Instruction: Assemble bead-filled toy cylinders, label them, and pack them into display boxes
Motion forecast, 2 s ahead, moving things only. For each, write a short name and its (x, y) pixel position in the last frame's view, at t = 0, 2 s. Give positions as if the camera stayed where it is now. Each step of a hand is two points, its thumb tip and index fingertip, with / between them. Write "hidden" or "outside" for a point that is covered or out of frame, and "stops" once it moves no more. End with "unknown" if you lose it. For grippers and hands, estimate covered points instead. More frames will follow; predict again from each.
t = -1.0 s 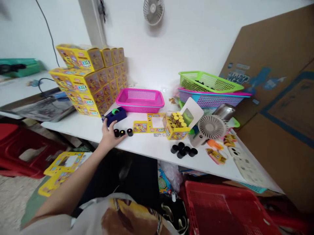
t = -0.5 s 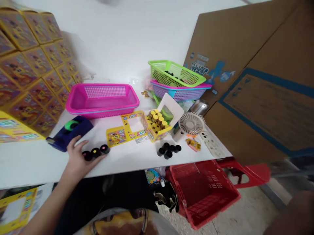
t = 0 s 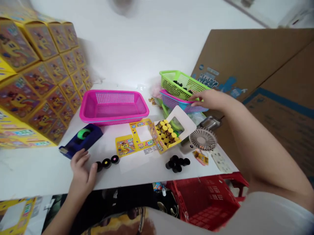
green plastic basket with black parts: (184, 86) (180, 63)
pink plastic basket: (178, 99) (181, 85)
left hand: (92, 164)/(87, 157) (92, 165)/(94, 157)
right hand: (189, 105)/(186, 102) (172, 81)/(175, 78)

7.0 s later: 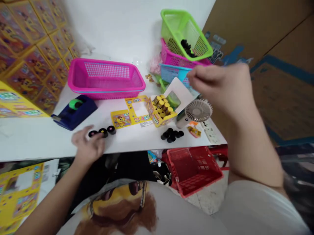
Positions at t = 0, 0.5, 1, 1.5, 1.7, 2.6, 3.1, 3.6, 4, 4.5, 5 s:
black toy cylinder: hidden (166, 136) (137, 142) (129, 143) (130, 143) (130, 142) (131, 142) (127, 143) (118, 144) hidden hidden
small pink beads: hidden (171, 153) (153, 136) (144, 128) (142, 128) stops
left hand: (105, 138)/(104, 136) (165, 142)/(166, 130) (143, 145)/(143, 130) (131, 144)/(129, 135) (131, 144)/(130, 139) (131, 144)/(129, 139) (132, 144)/(129, 139) (131, 145)/(129, 134) (119, 146)/(116, 139) unknown
right hand: (190, 78)/(186, 80) (172, 154)/(170, 148) (153, 135)/(153, 132) (148, 128)/(148, 126) (148, 128)/(147, 128) (137, 141)/(128, 142) (136, 142)/(127, 140) (126, 139)/(124, 136) (150, 127)/(149, 125) (151, 130)/(149, 130) (179, 140)/(180, 140)

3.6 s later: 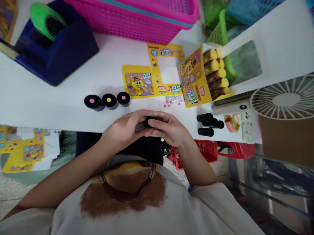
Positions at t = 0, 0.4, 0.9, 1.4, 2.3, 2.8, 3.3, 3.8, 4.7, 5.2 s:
black toy cylinder: (145, 124) (129, 121) hidden hidden (116, 108) stops
black toy cylinder: (206, 132) (206, 132) (206, 132) (206, 132) (177, 134) (169, 130) (168, 130) (169, 132) (125, 106) (126, 106)
black toy cylinder: hidden hidden hidden hidden hidden hidden hidden hidden (204, 120) (151, 127)
black toy cylinder: hidden hidden hidden hidden hidden hidden hidden hidden (204, 121) (160, 127)
black toy cylinder: hidden hidden hidden hidden hidden hidden hidden hidden (207, 119) (192, 120)
left hand: (150, 129)/(152, 113) (133, 126)/(131, 117) unknown
right hand: (148, 122)/(143, 113) (180, 106)/(177, 101) (182, 110)/(177, 110) (221, 135)/(218, 134) (189, 134)/(183, 133) (179, 138)/(173, 133) (179, 137)/(171, 132) (173, 131)/(170, 121) (196, 119)/(202, 112) (152, 135)/(151, 111)

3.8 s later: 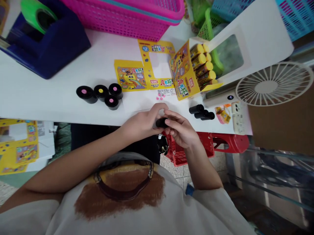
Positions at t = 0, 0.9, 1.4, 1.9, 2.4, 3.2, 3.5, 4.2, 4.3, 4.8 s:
black toy cylinder: (162, 123) (117, 98) stops
black toy cylinder: hidden (196, 113) (144, 117) (144, 115) (144, 116) (141, 117) (140, 117) (141, 116) stops
black toy cylinder: hidden (196, 114) (153, 119) stops
black toy cylinder: hidden (198, 111) (183, 111) (160, 112) stops
left hand: (161, 129)/(165, 109) (121, 108)/(118, 88) (149, 128)/(152, 110) (147, 121)/(145, 106) (146, 123)/(146, 104) (145, 123)/(144, 97) (146, 123)/(144, 96) (147, 124)/(141, 93) stops
right hand: (164, 121)/(163, 113) (188, 112)/(194, 105) (144, 124)/(144, 102) (164, 98)/(157, 98) (157, 107)/(154, 106) (144, 115)/(142, 111) (144, 115)/(144, 112) (142, 115)/(143, 113) (142, 115)/(143, 113) (144, 114)/(144, 113)

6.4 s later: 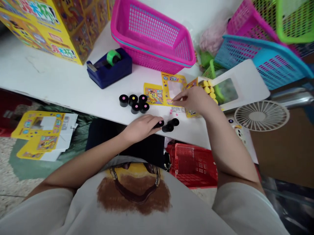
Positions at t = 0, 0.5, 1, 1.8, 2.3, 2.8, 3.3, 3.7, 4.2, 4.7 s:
black toy cylinder: (159, 123) (148, 113) stops
black toy cylinder: (168, 128) (168, 128) (165, 129) (161, 131) (162, 130) (163, 130) (155, 127) (155, 123) (156, 117) (156, 117)
black toy cylinder: (174, 123) (174, 123) (174, 123) (174, 123) (174, 123) (174, 123) (174, 123) (174, 123) (174, 124) (170, 131)
left hand: (160, 128)/(162, 120) (146, 120)/(152, 109) (164, 133)/(168, 118) (159, 135)/(164, 119) (159, 136)/(163, 118) (158, 135)/(162, 117) (155, 129)/(157, 123) (163, 128)/(172, 119) (173, 129)/(178, 113) (170, 136)/(174, 124)
right hand: (170, 107)/(169, 105) (174, 112)/(172, 114) (172, 133)/(172, 131) (164, 127)/(163, 126) (165, 128)/(163, 125) (163, 128)/(161, 124) (181, 116)/(179, 116) (178, 116)/(175, 115) (180, 116)/(177, 112) (180, 123)/(177, 123)

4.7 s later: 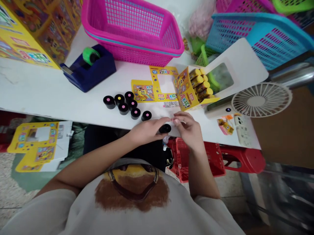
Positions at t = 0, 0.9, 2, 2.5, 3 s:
black toy cylinder: (165, 129) (164, 128) (161, 129) (162, 127) (148, 145)
left hand: (165, 133)/(168, 121) (166, 133)/(168, 120) (162, 130)/(165, 128) (162, 129)/(165, 128) (148, 147)/(154, 137)
right hand: (173, 119)/(170, 119) (167, 125)/(165, 123) (161, 107)/(159, 108) unknown

